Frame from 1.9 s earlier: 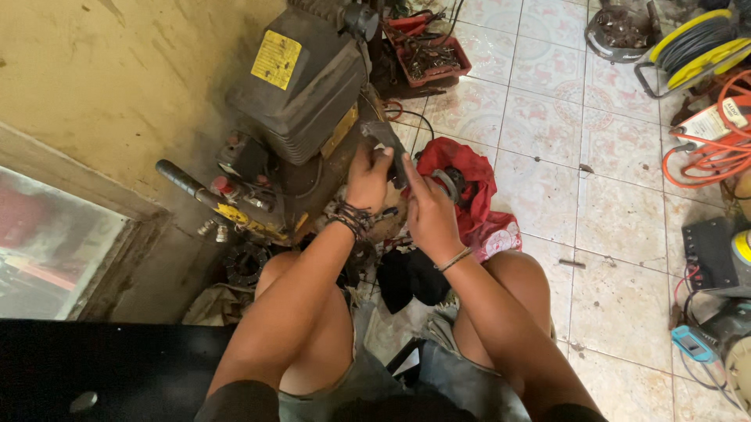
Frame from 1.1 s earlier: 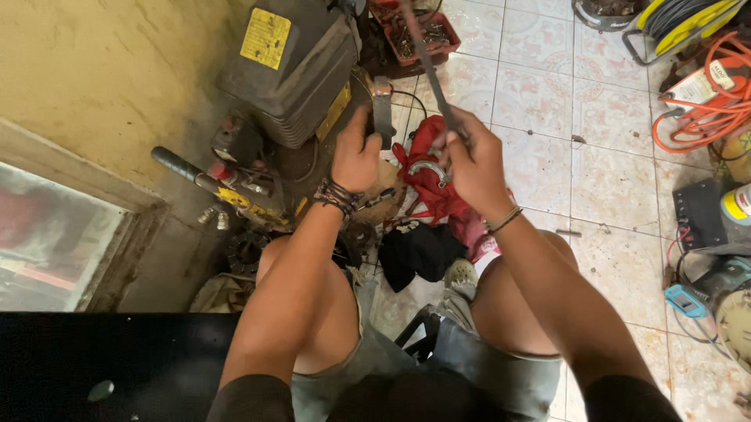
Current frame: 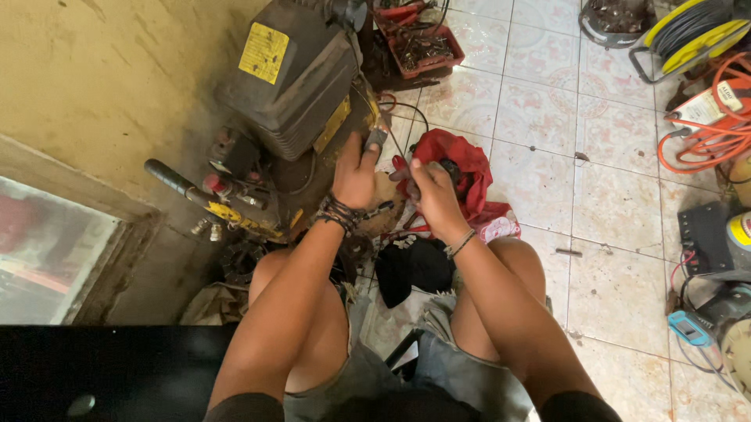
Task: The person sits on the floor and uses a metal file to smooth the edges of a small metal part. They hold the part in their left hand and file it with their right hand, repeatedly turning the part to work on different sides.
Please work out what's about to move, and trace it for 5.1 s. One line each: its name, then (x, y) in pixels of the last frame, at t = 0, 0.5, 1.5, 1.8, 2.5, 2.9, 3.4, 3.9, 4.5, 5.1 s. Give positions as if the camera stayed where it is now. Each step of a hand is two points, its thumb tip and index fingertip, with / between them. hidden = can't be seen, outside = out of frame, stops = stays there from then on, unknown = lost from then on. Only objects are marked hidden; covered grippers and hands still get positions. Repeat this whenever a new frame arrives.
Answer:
curved grey metal brake shoe: (375, 140) (389, 134) (309, 116) (364, 120) (381, 146) (379, 143) (373, 137) (371, 138) (379, 136) (310, 125)
long thin metal file blade: (391, 136) (385, 117) (388, 142) (404, 125) (380, 116) (375, 118) (374, 126) (375, 129) (377, 121) (373, 156)
left hand: (381, 143)/(364, 131) (387, 145)/(382, 150) (312, 131)/(305, 123) (366, 140)/(365, 123) (402, 147)/(381, 138) (370, 139)/(364, 130) (363, 138)/(362, 132) (370, 134)/(366, 122) (386, 137)/(374, 122) (281, 119)/(296, 129)
right hand: (421, 161)/(402, 176) (415, 154)/(410, 190) (420, 170)/(425, 197) (432, 167)/(425, 195) (413, 176)/(407, 135) (409, 186)/(395, 144) (416, 194)/(396, 153) (414, 193)/(393, 153) (411, 190)/(394, 150) (433, 215)/(404, 184)

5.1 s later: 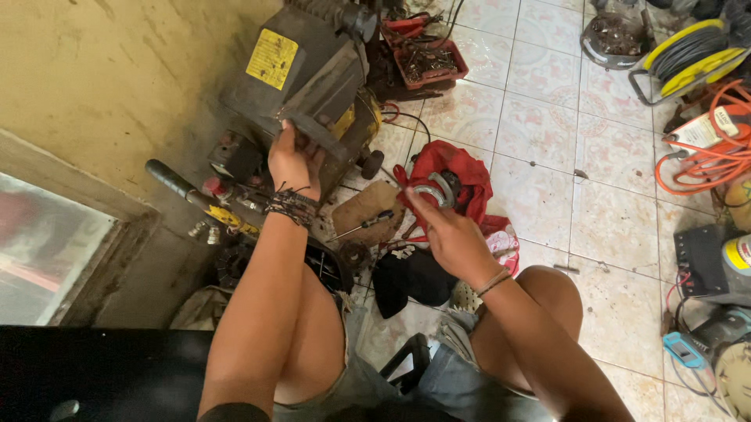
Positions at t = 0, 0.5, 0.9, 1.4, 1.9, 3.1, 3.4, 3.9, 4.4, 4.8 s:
curved grey metal brake shoe: (316, 132) (377, 135) (359, 129) (397, 134) (406, 145) (335, 131) (376, 150) (395, 157) (409, 165) (418, 161)
long thin metal file blade: (378, 166) (391, 137) (381, 146) (397, 118) (405, 119) (367, 162) (382, 139) (419, 140) (430, 143) (443, 155)
left hand: (287, 125)/(302, 136) (369, 143)/(368, 135) (354, 137)/(353, 126) (402, 164)/(394, 133) (415, 176)/(407, 140) (329, 121)/(324, 144) (377, 149)/(372, 150) (398, 151)/(394, 149) (414, 170)/(411, 175) (423, 185)/(415, 179)
right hand: (435, 229)/(408, 196) (423, 208)/(412, 169) (417, 211)/(399, 173) (424, 200)/(415, 155) (431, 199)/(423, 153) (407, 224)/(382, 181) (413, 209)/(397, 165) (426, 190)/(438, 153) (422, 179)/(419, 193) (429, 175)/(426, 189)

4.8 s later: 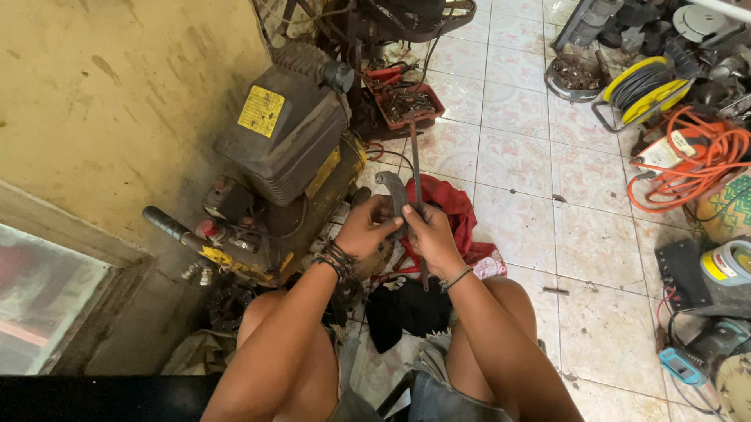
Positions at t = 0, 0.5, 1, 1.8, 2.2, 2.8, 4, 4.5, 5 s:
curved grey metal brake shoe: (395, 195) (384, 179) (372, 178) (340, 172) (340, 167) (344, 168) (369, 186) (388, 195) (309, 170)
long thin metal file blade: (418, 188) (396, 161) (379, 175) (364, 192) (364, 185) (366, 190) (376, 182) (390, 166) (359, 203)
left hand: (401, 216)/(394, 211) (383, 183)/(382, 176) (366, 175)/(365, 179) (338, 172)/(339, 182) (347, 179)/(341, 176) (350, 183)/(344, 172) (376, 220)/(363, 196) (381, 228)/(383, 203) (301, 159)/(301, 183)
right hand: (406, 206)/(405, 219) (413, 203)/(402, 194) (405, 211)/(398, 195) (388, 222)/(385, 202) (391, 219)/(388, 199) (392, 225)/(386, 203) (397, 213)/(391, 199) (411, 204)/(400, 193) (392, 232)/(388, 221)

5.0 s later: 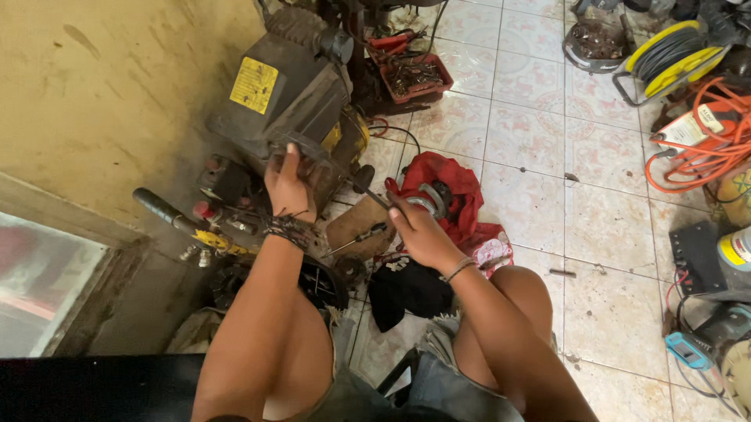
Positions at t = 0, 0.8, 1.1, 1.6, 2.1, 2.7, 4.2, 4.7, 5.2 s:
curved grey metal brake shoe: (303, 149) (354, 161) (363, 166) (363, 157) (370, 154) (363, 157) (332, 140) (358, 155) (361, 156)
long thin metal file blade: (357, 184) (389, 142) (374, 165) (370, 168) stops
left hand: (294, 138)/(295, 163) (347, 166)/(348, 162) (360, 173)/(361, 166) (360, 177)/(350, 160) (373, 177)/(363, 159) (369, 174)/(358, 164) (333, 168)/(330, 153) (358, 169)/(341, 159) (367, 175)/(350, 164)
right hand: (391, 216)/(388, 203) (415, 197)/(404, 185) (403, 196)/(391, 182) (399, 202)/(387, 182) (398, 202)/(386, 181) (392, 201)/(387, 188) (400, 206)/(391, 194) (397, 204)/(388, 189) (394, 201)/(385, 187)

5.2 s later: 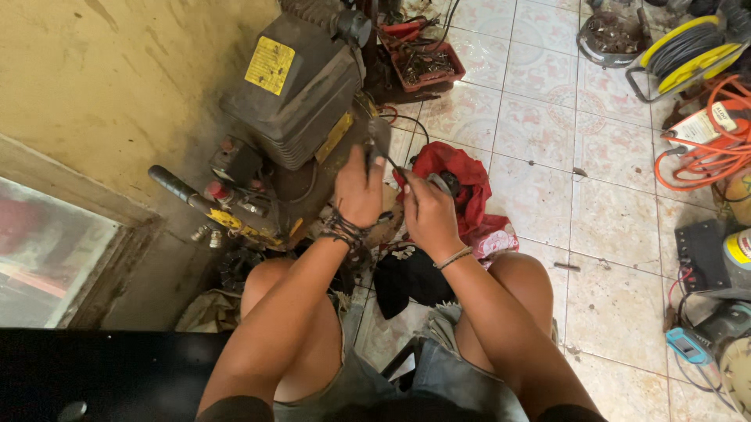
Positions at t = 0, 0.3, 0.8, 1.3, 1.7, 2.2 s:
curved grey metal brake shoe: (378, 141) (324, 123) (343, 127) (355, 135) (340, 121) (366, 133)
left hand: (384, 160)/(366, 149) (325, 135)/(311, 127) (346, 151)/(332, 132) (354, 146)/(352, 147) (341, 139)/(329, 134) (366, 152)/(347, 145)

